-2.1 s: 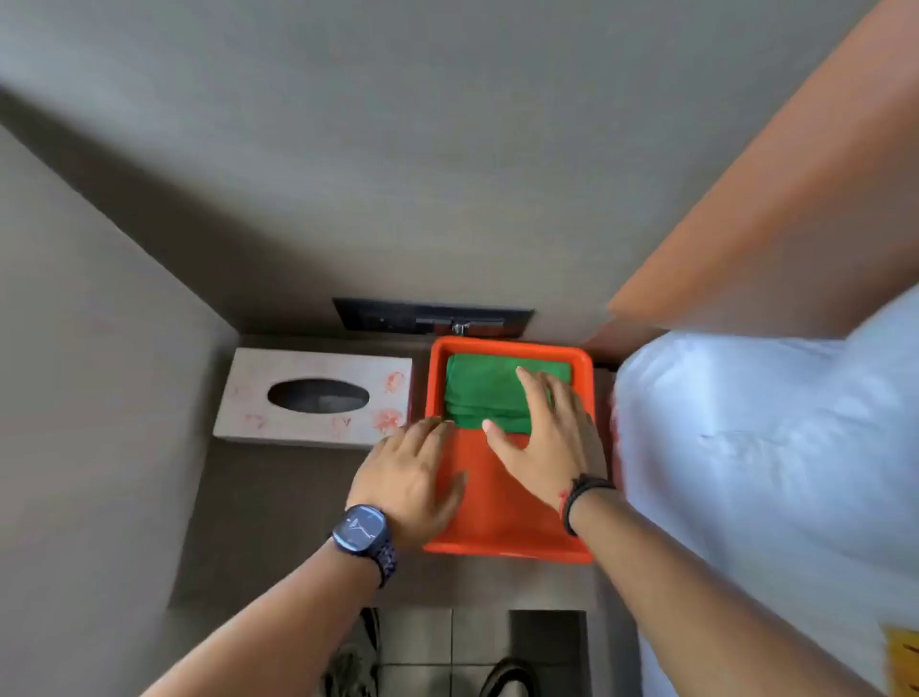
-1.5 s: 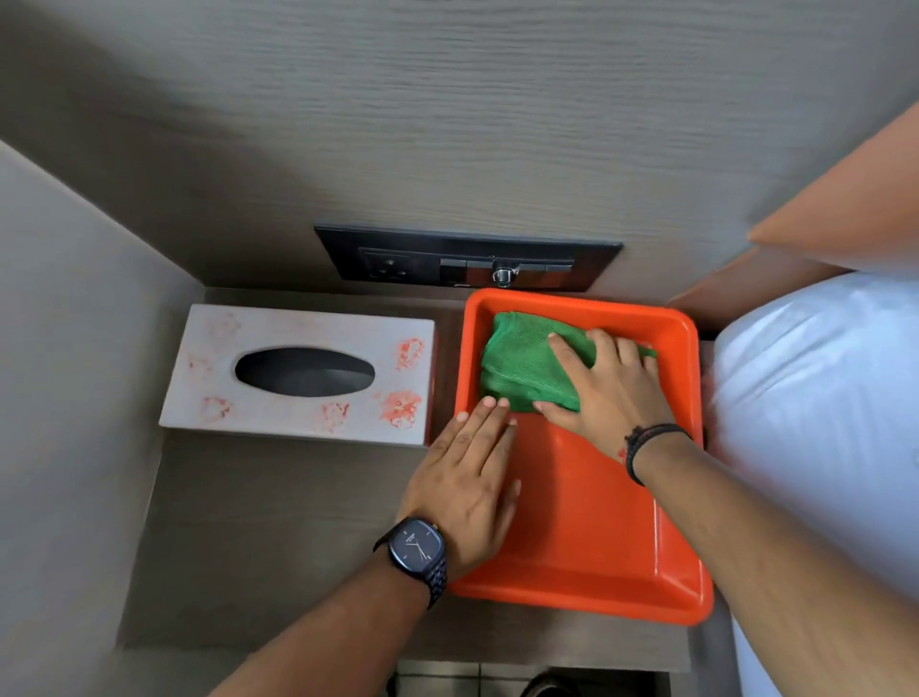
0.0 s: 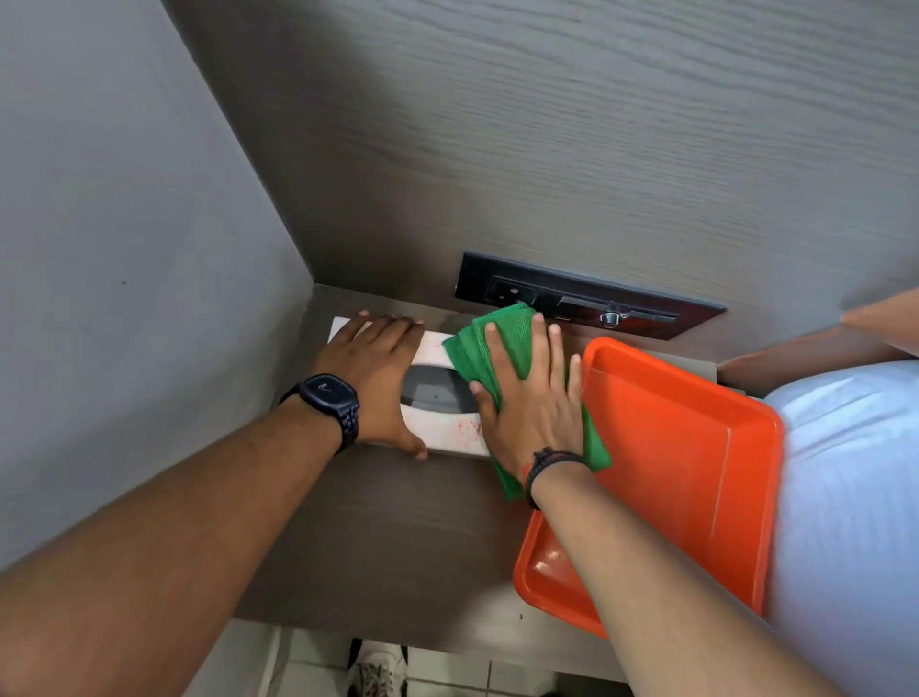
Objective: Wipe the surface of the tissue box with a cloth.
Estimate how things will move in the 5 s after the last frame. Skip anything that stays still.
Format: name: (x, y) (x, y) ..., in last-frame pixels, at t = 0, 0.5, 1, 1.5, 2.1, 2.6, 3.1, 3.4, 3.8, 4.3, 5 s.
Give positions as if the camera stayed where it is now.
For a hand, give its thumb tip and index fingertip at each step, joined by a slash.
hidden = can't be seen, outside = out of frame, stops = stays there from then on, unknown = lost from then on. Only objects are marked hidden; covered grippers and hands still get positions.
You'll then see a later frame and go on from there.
green cloth: (523, 391) (539, 394) (504, 404) (482, 391) (473, 390) (478, 389) (432, 381) (430, 381) (370, 376) (361, 385) (341, 403)
white tissue box cover: (428, 388) (432, 388) (434, 388) (430, 385) (429, 379) (428, 378) (413, 375) (412, 375) (433, 380) (432, 382) (428, 386)
left hand: (430, 450)/(426, 316) (431, 448)/(424, 315) (432, 448)/(422, 317) (427, 444)/(416, 320) (410, 438)/(396, 309) (404, 443)/(394, 305) (465, 365)/(459, 293) (468, 366)/(463, 309) (394, 360)/(394, 300) (389, 369)/(379, 314) (374, 394)/(368, 336)
right hand: (483, 381)/(504, 328) (517, 366)/(538, 332) (485, 408)/(486, 364) (454, 387)/(457, 347) (452, 388)/(451, 349) (459, 358)/(464, 337) (501, 358)/(509, 322) (504, 358)/(511, 322) (508, 359)/(512, 322) (506, 359)/(510, 322) (502, 361)/(504, 324)

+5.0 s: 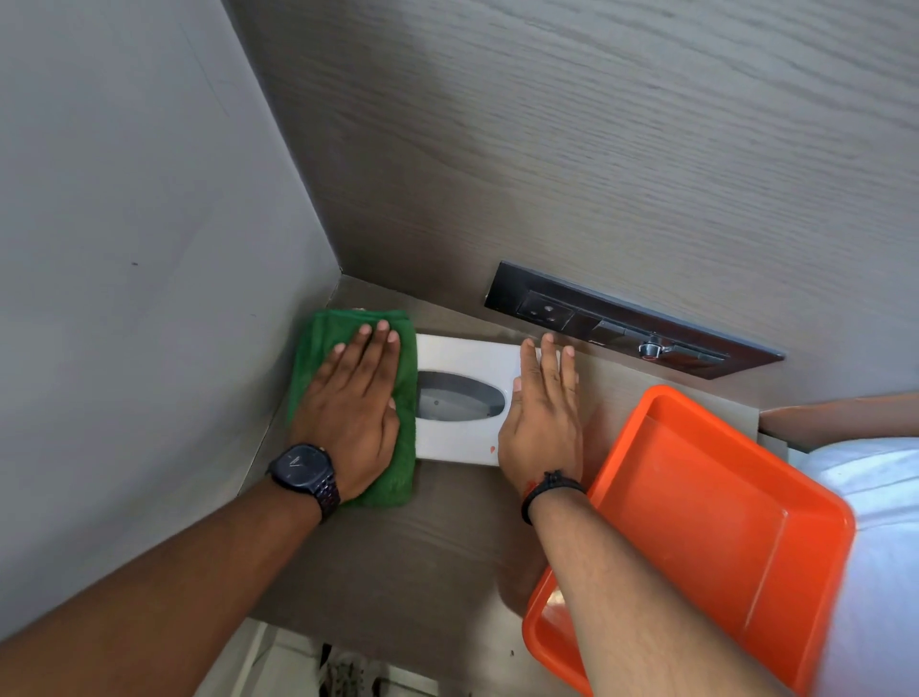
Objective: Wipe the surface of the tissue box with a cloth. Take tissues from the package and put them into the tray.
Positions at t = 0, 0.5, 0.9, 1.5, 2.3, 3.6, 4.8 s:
green cloth: (353, 405) (450, 418) (462, 423) (381, 417) (392, 434) (703, 503) (706, 517)
left hand: (388, 401)/(389, 339) (488, 434)/(489, 365) (496, 443)/(498, 381) (408, 413)/(398, 351) (401, 387)/(414, 361) (714, 490)/(705, 429) unknown
right hand: (527, 382)/(534, 341) (539, 391)/(527, 344) (543, 395)/(528, 346) (521, 394)/(529, 346) (435, 467)/(446, 463) (724, 530)/(735, 493) unknown

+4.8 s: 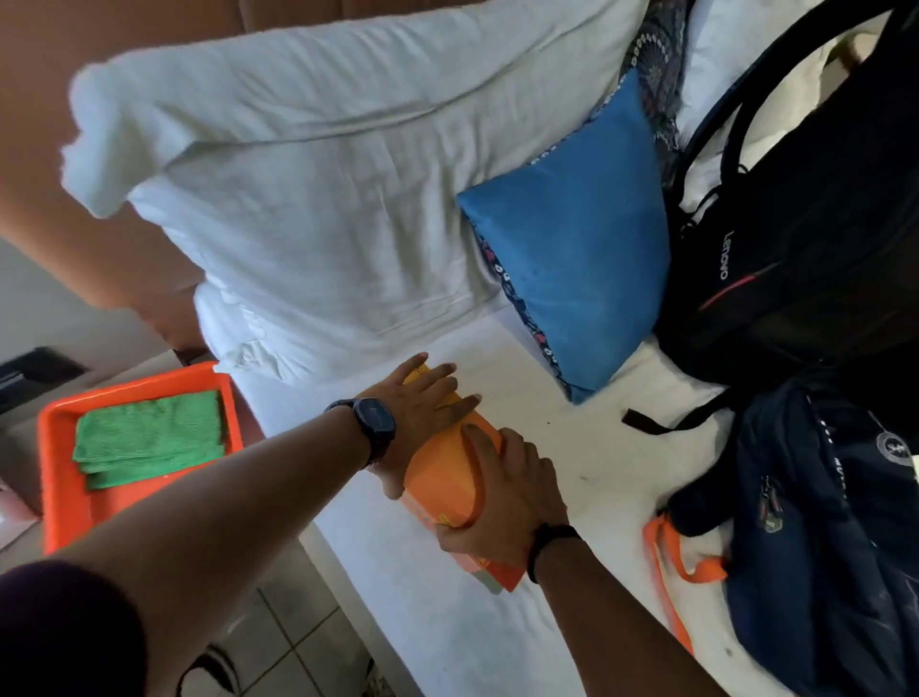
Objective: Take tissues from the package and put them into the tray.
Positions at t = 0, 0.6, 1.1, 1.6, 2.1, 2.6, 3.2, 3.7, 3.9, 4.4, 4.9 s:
orange-yellow tissue package: (457, 481) outside outside outside outside outside outside outside outside (38, 323) (339, 325)
left hand: (400, 489)/(478, 386) outside unknown

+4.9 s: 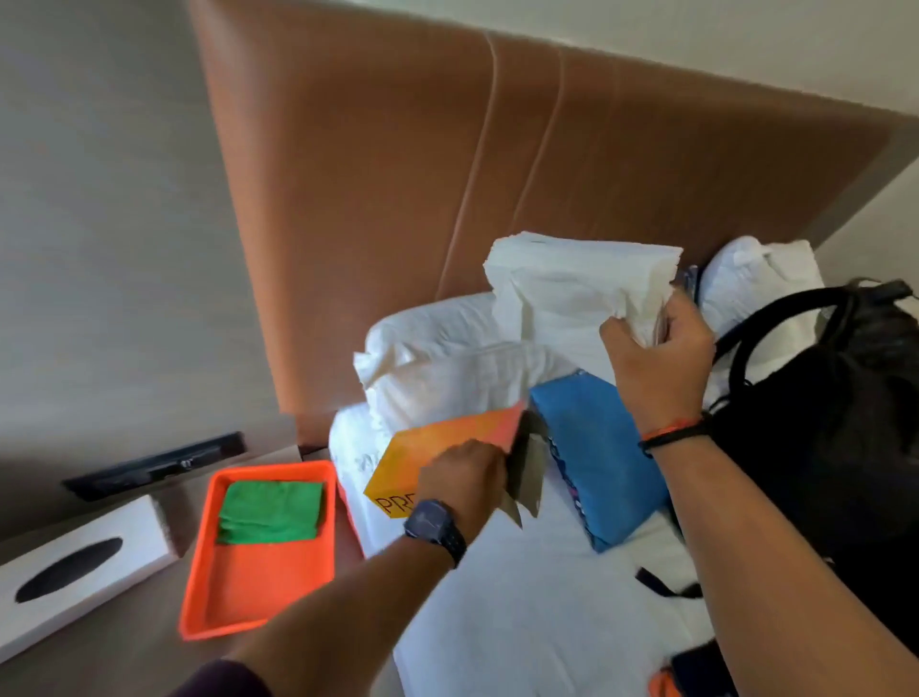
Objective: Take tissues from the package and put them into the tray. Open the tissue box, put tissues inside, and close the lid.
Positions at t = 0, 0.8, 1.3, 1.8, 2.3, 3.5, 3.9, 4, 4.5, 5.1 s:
orange-yellow tissue package: (445, 460) (509, 557) stops
stack of white tissues: (582, 299) (399, 430) (224, 485) (262, 561) (265, 572) (232, 583) stops
left hand: (496, 456)/(497, 463) (389, 479)/(412, 517) (175, 457)/(212, 465) (246, 564)/(224, 528) (247, 571)/(233, 542) (20, 589)/outside (36, 592)/outside (37, 595)/outside (37, 592)/outside (16, 579)/outside
right hand: (611, 320)/(629, 320) (437, 449)/(432, 430) (293, 495)/(260, 478) (322, 550)/(296, 557) (328, 573)/(296, 567) (125, 533)/(144, 526) (119, 547)/(158, 525) (114, 550)/(162, 523) (117, 548)/(159, 527) (103, 532)/(156, 511)

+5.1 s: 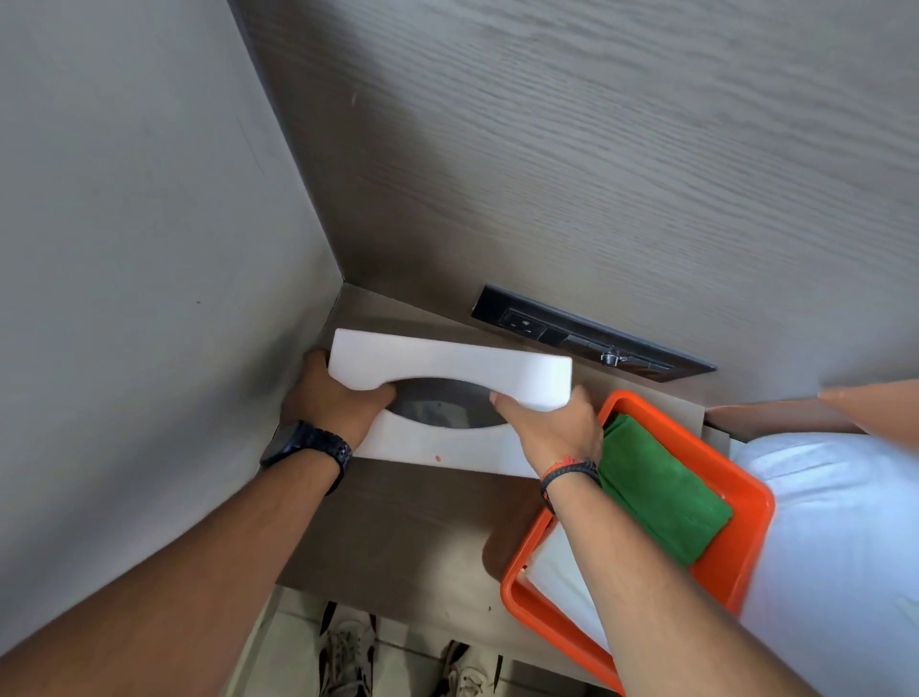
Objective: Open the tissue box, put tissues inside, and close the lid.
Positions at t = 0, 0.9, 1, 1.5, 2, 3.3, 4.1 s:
white tissue box cover: (447, 402) (374, 530) stops
stack of white tissues: (583, 581) (583, 581) (583, 581) (583, 581) (616, 588) (634, 570) (435, 397)
left hand: (392, 380)/(341, 352) (335, 519)/(295, 494) (339, 517)/(296, 490) (363, 488)/(304, 432) (589, 562)/(577, 517) (597, 530)/(563, 489) (405, 391)/(373, 362)
right hand: (496, 391)/(546, 396) (428, 535)/(481, 527) (428, 531)/(480, 524) (440, 494)/(485, 484) (653, 606)/(690, 604) (672, 582)/(695, 574) (477, 386)/(498, 367)

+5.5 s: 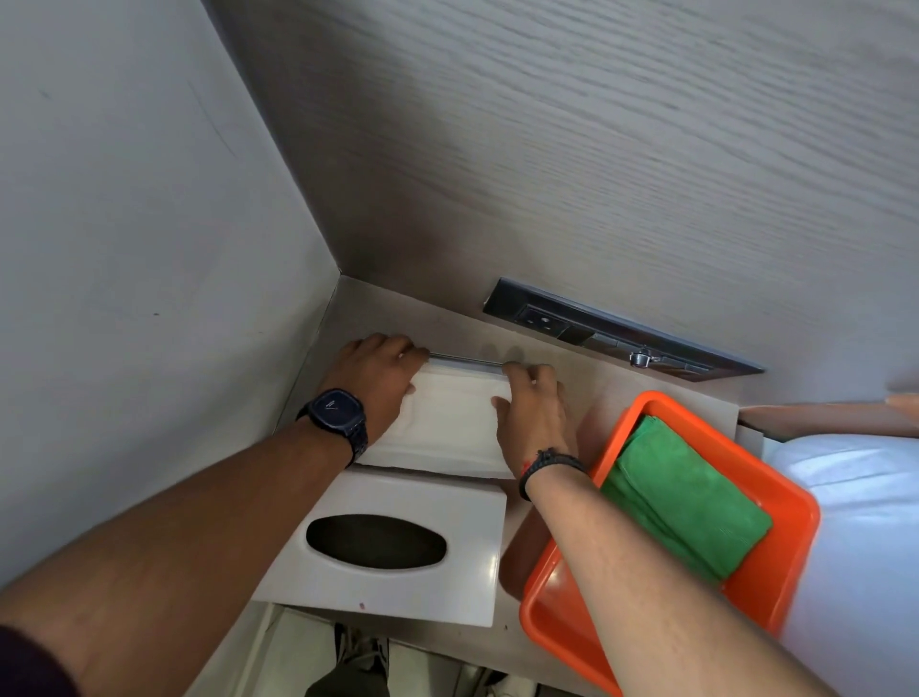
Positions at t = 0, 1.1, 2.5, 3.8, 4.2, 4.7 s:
white tissue box cover: (378, 543) (379, 544) (446, 430) (454, 396) (453, 401) (450, 403)
stack of white tissues: (445, 420) (447, 437) (447, 437) (453, 397) (451, 402) (446, 406)
left hand: (401, 393)/(420, 356) (359, 659)/(402, 483) (380, 481)/(436, 367) (391, 343)/(354, 325) (383, 347)/(356, 327) (399, 375)/(380, 316)
right hand: (499, 398)/(506, 363) (429, 635)/(423, 490) (530, 513)/(498, 383) (510, 403)/(524, 393) (505, 410)/(525, 402) (494, 396)/(509, 376)

